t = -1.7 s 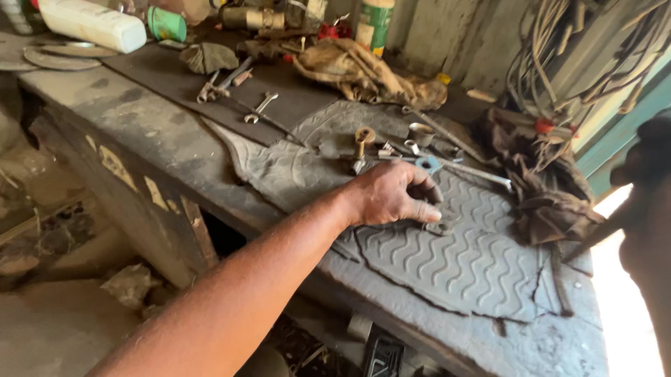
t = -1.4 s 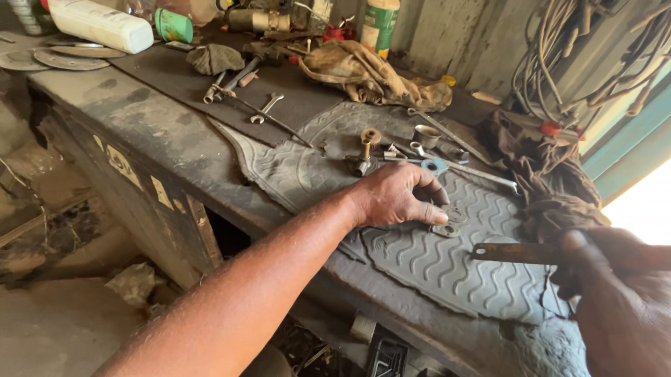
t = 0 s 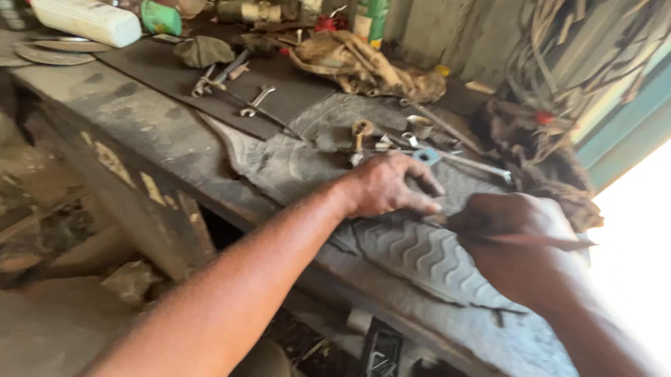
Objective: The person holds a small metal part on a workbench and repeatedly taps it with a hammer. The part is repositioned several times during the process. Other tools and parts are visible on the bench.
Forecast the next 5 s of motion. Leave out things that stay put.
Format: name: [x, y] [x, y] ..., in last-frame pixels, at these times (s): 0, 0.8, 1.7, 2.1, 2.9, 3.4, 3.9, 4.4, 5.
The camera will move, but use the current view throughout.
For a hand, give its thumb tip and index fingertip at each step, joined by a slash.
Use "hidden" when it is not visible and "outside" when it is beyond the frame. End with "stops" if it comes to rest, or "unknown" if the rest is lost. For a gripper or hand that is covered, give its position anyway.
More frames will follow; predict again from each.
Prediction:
worn red hacksaw blade: [514, 238] [514, 260] [518, 270] [528, 295] [507, 282] [493, 288] [483, 299] [593, 208] [600, 299]
right hand: [459, 232]/[464, 231] [452, 236]/[458, 238] [466, 253]/[460, 245] [465, 252]/[459, 240] [464, 262]/[452, 249] [462, 255]/[445, 250] [458, 261]/[446, 241] [511, 242]/[519, 227] [488, 247]/[497, 236]

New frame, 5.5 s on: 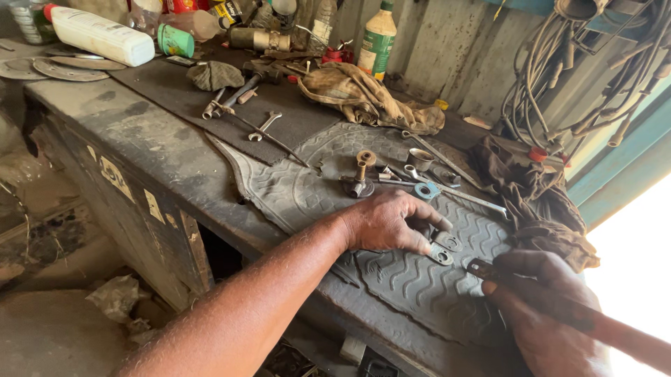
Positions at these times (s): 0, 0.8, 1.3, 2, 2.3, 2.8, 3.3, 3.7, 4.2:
worn red hacksaw blade: [577, 314] [571, 273] [571, 276] [572, 292] [570, 288] [567, 278] stops
left hand: [428, 257]/[445, 229] [426, 272]/[446, 229] [426, 270]/[444, 229] [428, 270]/[443, 231] [426, 270]/[445, 230] stops
right hand: [485, 290]/[494, 271] [477, 279]/[466, 266] [471, 278]/[463, 269] [471, 275]/[475, 270] [469, 279]/[465, 269] [459, 268]/[466, 264] [457, 261]/[464, 259] [463, 263]/[471, 256] [464, 267]/[469, 260]

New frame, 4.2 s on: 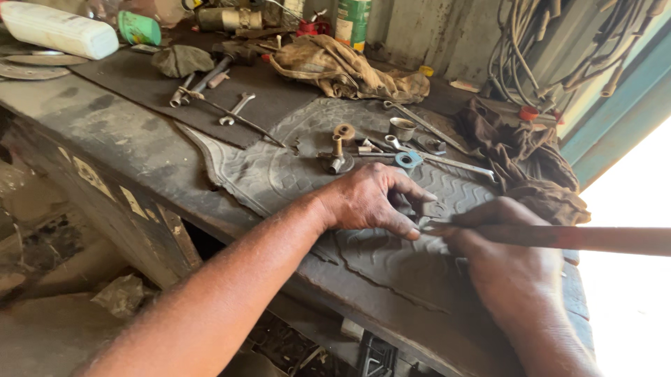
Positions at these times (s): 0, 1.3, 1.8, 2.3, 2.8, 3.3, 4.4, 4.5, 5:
worn red hacksaw blade: [556, 237] [572, 235] [562, 232] [556, 228] [554, 226] [553, 225] [543, 230] [534, 229] [553, 228]
right hand: [454, 235]/[459, 228] [466, 217]/[482, 211] [454, 229]/[455, 216] [442, 221]/[453, 213] [451, 228]/[461, 220] [453, 224]/[463, 216] [440, 224]/[455, 223] [440, 223]/[451, 224] [455, 228]/[466, 226]

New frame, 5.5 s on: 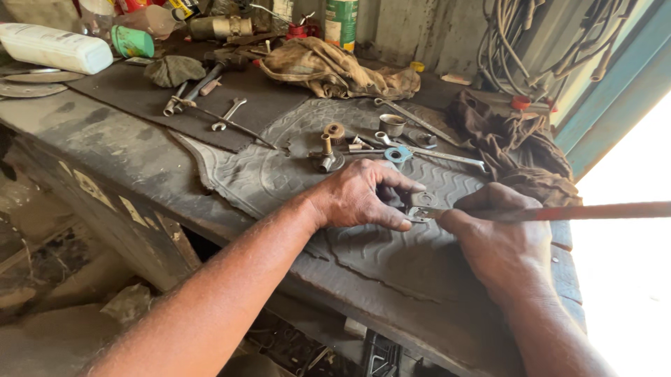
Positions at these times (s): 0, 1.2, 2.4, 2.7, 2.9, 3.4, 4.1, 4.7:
worn red hacksaw blade: [540, 214] [574, 153] [515, 128] [565, 145] [560, 151] [543, 180] [529, 174] [534, 171]
small U-shaped metal bracket with holes: [414, 206] [386, 167] [402, 204] [406, 205] [415, 207] [420, 206] [415, 205] [415, 204]
left hand: [407, 232]/[421, 191] [398, 191]/[404, 166] [411, 171]/[403, 169] [390, 215]/[414, 183] [403, 228]/[416, 189] [407, 230]/[420, 190] [403, 225]/[415, 189] [403, 224]/[416, 188]
right hand: [442, 217]/[460, 219] [483, 170]/[483, 154] [466, 149]/[467, 140] [498, 153]/[492, 144] [497, 168]/[493, 161] [479, 195]/[476, 196] [468, 200]/[463, 197] [468, 190]/[465, 185]

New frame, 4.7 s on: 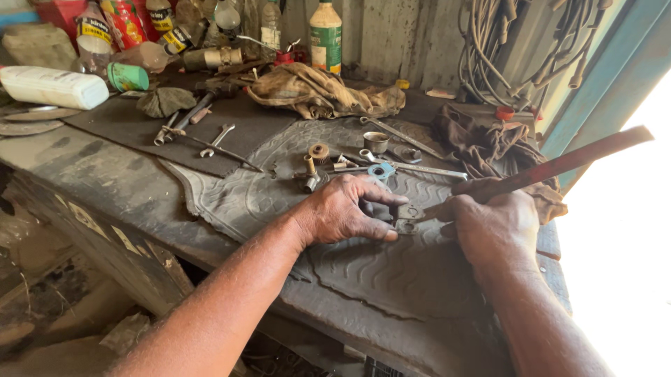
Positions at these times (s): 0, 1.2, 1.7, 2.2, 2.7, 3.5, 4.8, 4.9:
worn red hacksaw blade: [519, 180] [499, 177] [504, 176] [509, 175] [501, 181] [513, 180] [509, 177] [507, 177]
right hand: [456, 202]/[452, 198] [436, 206]/[437, 199] [439, 208]/[438, 204] [437, 206]/[438, 198] [437, 209]/[434, 205] [445, 210]/[441, 204] [442, 204]/[442, 201] [440, 202]/[440, 198]

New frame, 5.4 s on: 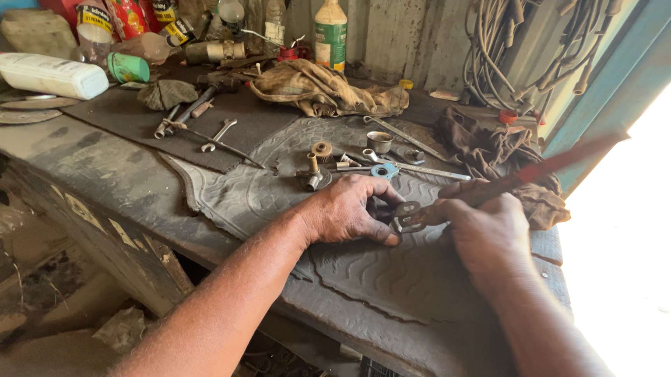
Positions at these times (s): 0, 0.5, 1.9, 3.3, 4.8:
worn red hacksaw blade: [508, 184] [502, 179] [495, 178] [502, 171] [490, 170]
left hand: [393, 244]/[401, 207] [394, 244]/[400, 209] [398, 242]/[391, 210] [397, 239]/[396, 208] [399, 242]/[417, 187]
right hand: [442, 201]/[441, 197] [431, 204]/[438, 195] [431, 201]/[432, 194] [438, 189]/[435, 182] [430, 189]/[431, 183]

